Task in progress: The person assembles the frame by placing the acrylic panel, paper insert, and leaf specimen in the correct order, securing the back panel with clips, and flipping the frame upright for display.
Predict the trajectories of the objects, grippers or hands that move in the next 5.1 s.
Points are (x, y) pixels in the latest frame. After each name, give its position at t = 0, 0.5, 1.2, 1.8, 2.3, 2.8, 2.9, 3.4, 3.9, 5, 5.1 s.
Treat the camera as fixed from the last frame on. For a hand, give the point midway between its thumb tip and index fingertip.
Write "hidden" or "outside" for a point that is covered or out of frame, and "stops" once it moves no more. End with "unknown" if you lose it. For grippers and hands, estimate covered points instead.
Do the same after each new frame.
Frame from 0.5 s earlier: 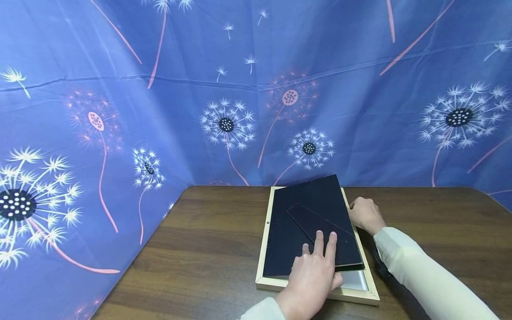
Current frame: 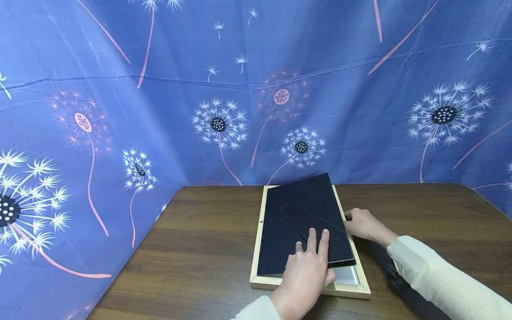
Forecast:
light wooden picture frame: (305, 235) (305, 234) (304, 235) (304, 234) (303, 235) (304, 234) (303, 234) (303, 234) (305, 234) (320, 236) (320, 236)
black back panel with stand: (302, 224) (302, 225) (302, 227) (303, 230) (304, 232) (304, 232) (303, 232) (303, 233) (305, 233) (320, 235) (320, 235)
left hand: (334, 251) (332, 252) (334, 254) (342, 266) (345, 270) (285, 241) (276, 241) (269, 247) (271, 248) (284, 248) (283, 247)

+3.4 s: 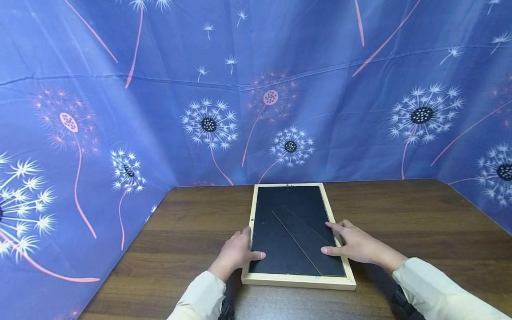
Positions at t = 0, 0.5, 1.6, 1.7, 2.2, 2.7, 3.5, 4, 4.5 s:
light wooden picture frame: (294, 230) (296, 230) (310, 231) stops
black back panel with stand: (294, 229) (296, 229) (310, 230) stops
left hand: (261, 244) (263, 245) (276, 245) (275, 243) (271, 241) stops
right hand: (331, 238) (337, 236) (351, 234) (350, 233) (332, 249) (328, 263) (325, 265) stops

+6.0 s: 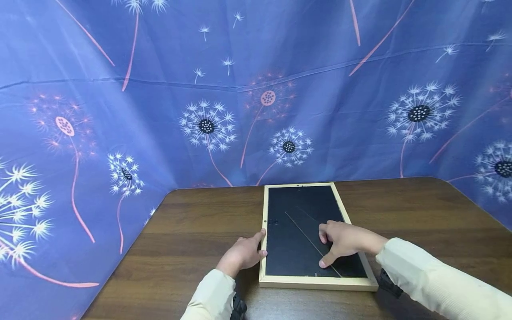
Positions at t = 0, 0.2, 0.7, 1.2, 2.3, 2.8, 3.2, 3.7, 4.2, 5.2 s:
right hand: (329, 256) (337, 240) (359, 233) (359, 235) (358, 235) (357, 234) (349, 220) (343, 212) stops

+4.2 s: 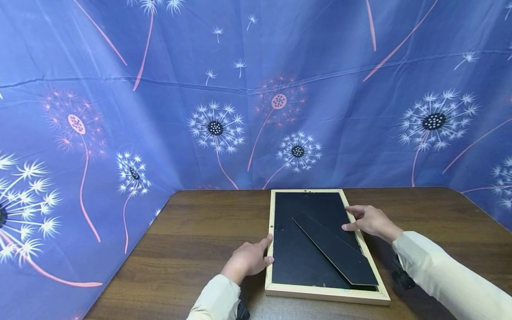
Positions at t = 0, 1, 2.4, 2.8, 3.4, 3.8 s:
right hand: (352, 219) (351, 221) (318, 199) stops

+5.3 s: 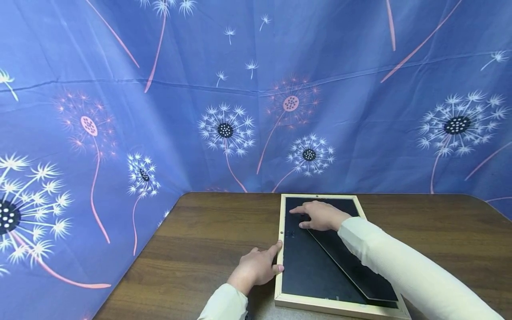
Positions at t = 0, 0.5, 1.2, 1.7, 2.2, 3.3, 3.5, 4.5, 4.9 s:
right hand: (300, 222) (296, 224) (295, 224) (293, 224) (293, 225) (305, 247) (303, 250) (296, 250) (297, 246)

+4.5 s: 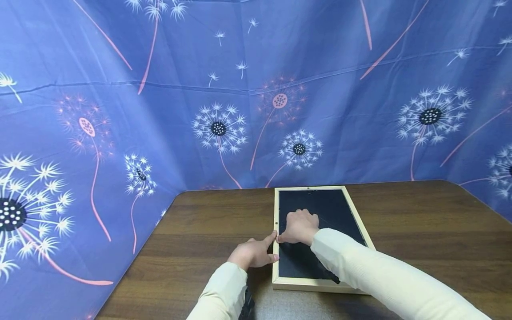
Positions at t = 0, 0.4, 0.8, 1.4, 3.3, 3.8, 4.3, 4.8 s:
left hand: (282, 248) (282, 248) (282, 248) (282, 246) (284, 242) (284, 233) (286, 238) (288, 239)
right hand: (290, 238) (291, 234) (295, 234) (298, 229) (345, 215) (365, 211) (360, 220) (359, 221)

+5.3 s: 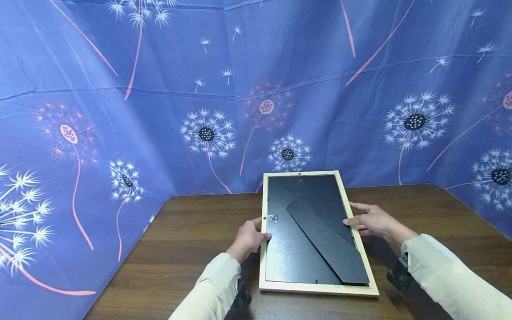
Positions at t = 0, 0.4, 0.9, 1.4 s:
light wooden picture frame: (310, 228) (310, 219) (311, 207) (312, 197)
black back panel with stand: (310, 228) (310, 219) (311, 207) (312, 197)
left hand: (272, 229) (271, 220) (270, 208) (270, 201)
right hand: (355, 214) (355, 203) (358, 191) (362, 182)

